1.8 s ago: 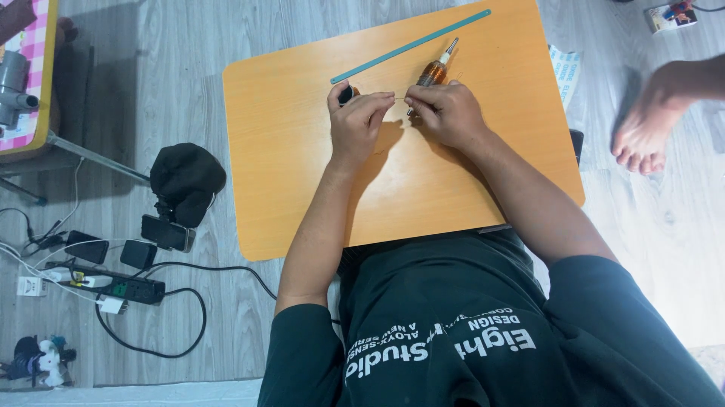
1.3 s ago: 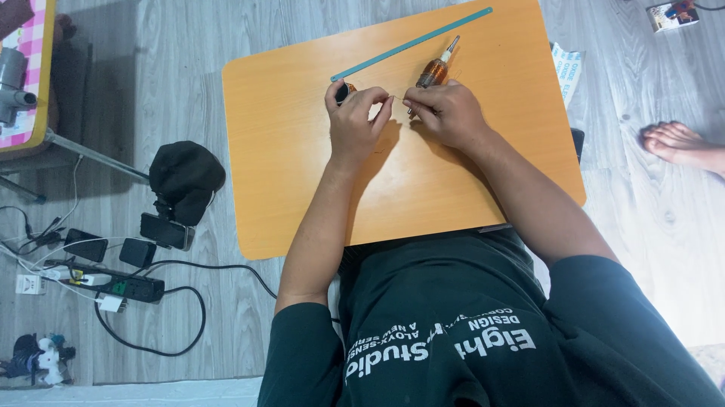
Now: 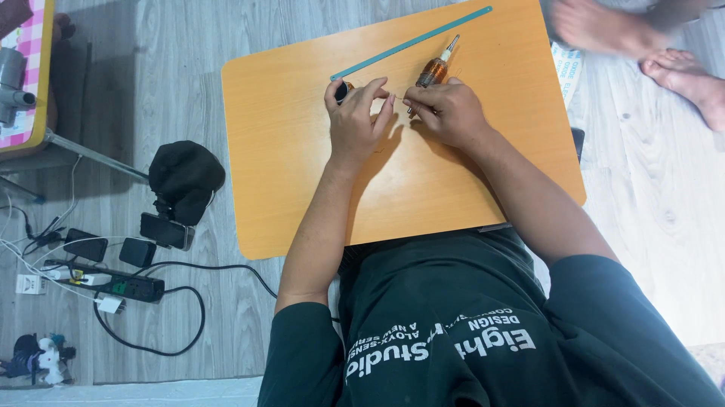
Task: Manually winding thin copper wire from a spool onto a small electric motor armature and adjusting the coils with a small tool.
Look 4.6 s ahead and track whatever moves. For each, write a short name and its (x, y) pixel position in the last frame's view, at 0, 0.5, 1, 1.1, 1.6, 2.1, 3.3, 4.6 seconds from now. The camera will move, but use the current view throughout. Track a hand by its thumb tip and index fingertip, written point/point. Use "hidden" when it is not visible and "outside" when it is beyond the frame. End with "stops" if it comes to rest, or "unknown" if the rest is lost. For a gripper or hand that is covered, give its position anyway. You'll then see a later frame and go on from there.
left hand: (391, 96)/(388, 82) (395, 98)/(392, 98) (389, 95)/(393, 89) (390, 95)/(393, 92) (395, 99)/(396, 99) (395, 101)/(388, 105) (393, 99)/(387, 103) (392, 97)/(392, 96)
right hand: (409, 101)/(401, 93) (408, 102)/(400, 92) (408, 102)/(401, 93) (407, 101)/(400, 92) (411, 94)/(406, 87) (414, 93)/(417, 100) (411, 97)/(410, 102) (407, 102)/(399, 92)

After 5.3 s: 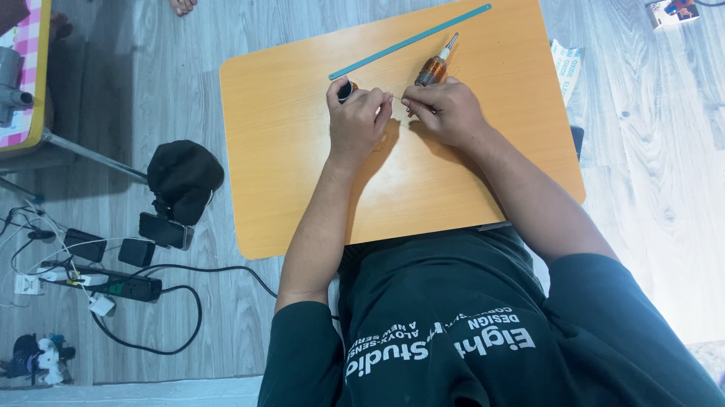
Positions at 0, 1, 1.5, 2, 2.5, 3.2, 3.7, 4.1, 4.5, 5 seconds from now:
copper wire spool on grey tube: (348, 90) (348, 90) (348, 90) (348, 90) (348, 90) (346, 95) (338, 79) (372, 96) (391, 116) (387, 106)
left hand: (389, 96)/(387, 104) (394, 100)/(390, 94) (386, 100)/(395, 94) (386, 98)/(395, 91) (388, 100)/(395, 93) (368, 104)/(341, 72) (353, 83)/(337, 66) (381, 111)/(371, 85) (394, 136)/(386, 105) (394, 125)/(372, 102)
right hand: (405, 102)/(398, 93) (407, 100)/(398, 89) (407, 99)/(401, 90) (408, 98)/(402, 89) (400, 102)/(395, 95) (411, 91)/(405, 86) (402, 104)/(400, 105) (408, 123)/(390, 103) (410, 89)/(408, 89) (415, 96)/(404, 98)

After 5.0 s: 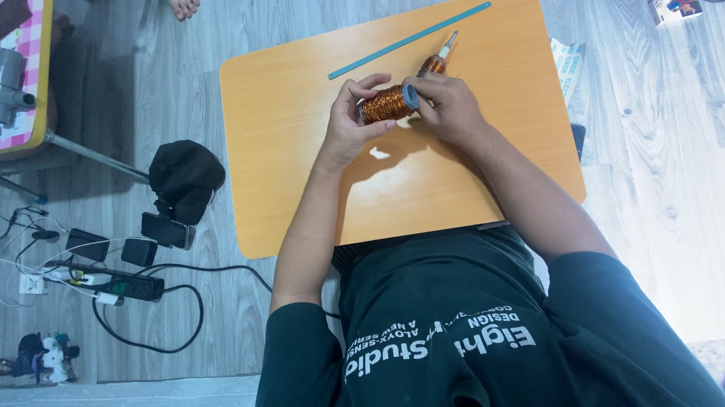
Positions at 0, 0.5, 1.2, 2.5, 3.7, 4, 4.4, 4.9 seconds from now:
copper wire spool on grey tube: (387, 104) (361, 84) (379, 117) (379, 96) (379, 121) (383, 122) (378, 105) (367, 98)
small motor armature with copper windings: (432, 68) (432, 68) (432, 68) (431, 85) (411, 78) (410, 74) (410, 74) (419, 81)
left hand: (394, 123)/(372, 100) (372, 96)/(345, 84) (386, 129)/(379, 105) (372, 92)/(377, 74) (385, 119)/(381, 108) (394, 126)/(381, 73) (397, 113)/(379, 93) (388, 103)/(364, 81)
right hand: (415, 94)/(405, 97) (405, 101)/(405, 105) (401, 103)/(405, 101) (393, 111)/(399, 110) (403, 105)/(406, 103) (408, 101)/(410, 99) (407, 100)/(408, 101) (421, 92)/(417, 70)

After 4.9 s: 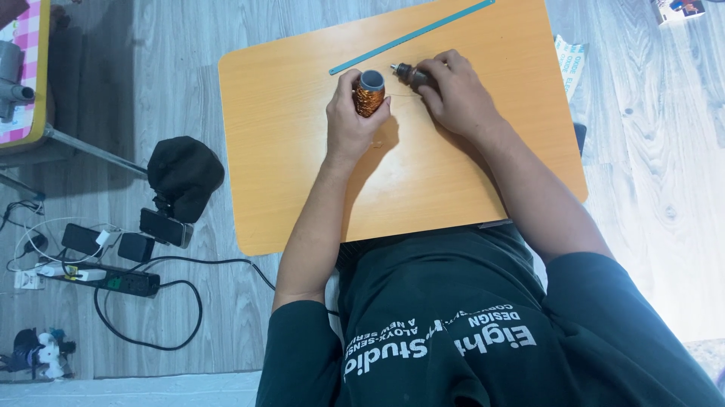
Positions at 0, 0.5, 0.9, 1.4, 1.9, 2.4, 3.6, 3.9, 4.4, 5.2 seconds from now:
copper wire spool on grey tube: (368, 95) (341, 94) (309, 95) (306, 96) (327, 94) (318, 89) (340, 83) (373, 100) (397, 116) (372, 97)
small motor armature with copper windings: (421, 78) (437, 62) (449, 45) (481, 33) (508, 22) (507, 20) (496, 35) stops
left hand: (389, 100)/(366, 78) (364, 91)/(331, 79) (332, 88)/(297, 82) (327, 86)/(295, 82) (350, 86)/(318, 79) (339, 82)/(310, 75) (361, 85)/(336, 56) (387, 115)/(367, 88) (409, 137)/(396, 101) (384, 110)/(369, 85)
right hand: (423, 89)/(419, 67) (437, 67)/(443, 60) (447, 69)/(450, 65) (473, 62)/(478, 27) (513, 41)/(519, 23) (508, 35)/(514, 16) (414, 106)/(416, 116) (404, 103)/(395, 103) (416, 88)/(413, 93) (411, 117)/(400, 98)

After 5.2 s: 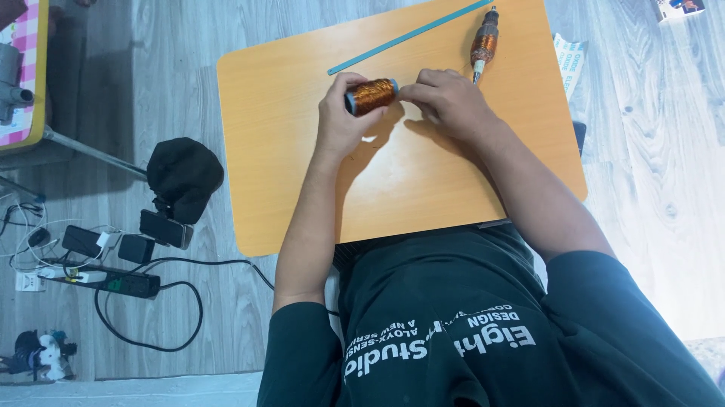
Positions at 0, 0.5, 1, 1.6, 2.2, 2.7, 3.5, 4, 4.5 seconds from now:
copper wire spool on grey tube: (372, 96) (388, 109) (384, 93) (391, 121) (373, 93) (378, 90) (383, 95) (379, 84) (388, 109)
small motor armature with copper windings: (485, 44) (485, 44) (485, 44) (485, 44) (485, 44) (423, 75) (413, 85) (419, 81) (423, 80)
left hand: (384, 109)/(368, 84) (401, 127)/(381, 73) (378, 94)/(385, 79) (395, 134)/(396, 112) (384, 101)/(366, 83) (369, 82)/(365, 77) (395, 103)/(380, 83) (370, 84)/(368, 83) (399, 119)/(383, 80)
right hand: (410, 116)/(399, 97) (405, 97)/(407, 96) (401, 107)/(406, 105) (410, 102)/(416, 100) (407, 101)/(396, 86) (406, 98)/(409, 94) (406, 97)/(417, 101) (407, 100)/(410, 104) (411, 91)/(417, 96)

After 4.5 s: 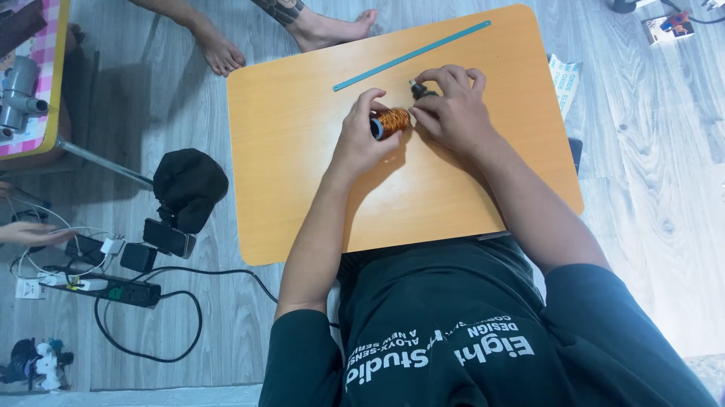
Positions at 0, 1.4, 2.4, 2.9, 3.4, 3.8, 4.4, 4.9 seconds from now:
copper wire spool on grey tube: (391, 123) (388, 101) (391, 126) (398, 121) (400, 110) (394, 110) (380, 109) (366, 104)
small motor armature with copper windings: (425, 95) hidden (426, 142) (433, 148) (452, 155) (446, 156) (416, 141) (437, 158)
left hand: (401, 133)/(386, 96) (392, 111)/(384, 87) (386, 110)/(385, 118) (406, 130)/(398, 109) (397, 115)/(401, 97) (400, 118)/(391, 89) (364, 96)/(389, 92) (362, 96)/(369, 90)
right hand: (412, 106)/(419, 111) (411, 113)/(407, 110) (411, 109)/(412, 114) (416, 110)/(429, 123) (410, 118)/(412, 117) (410, 122)/(414, 120) (408, 117)/(417, 118) (398, 143)/(411, 130)

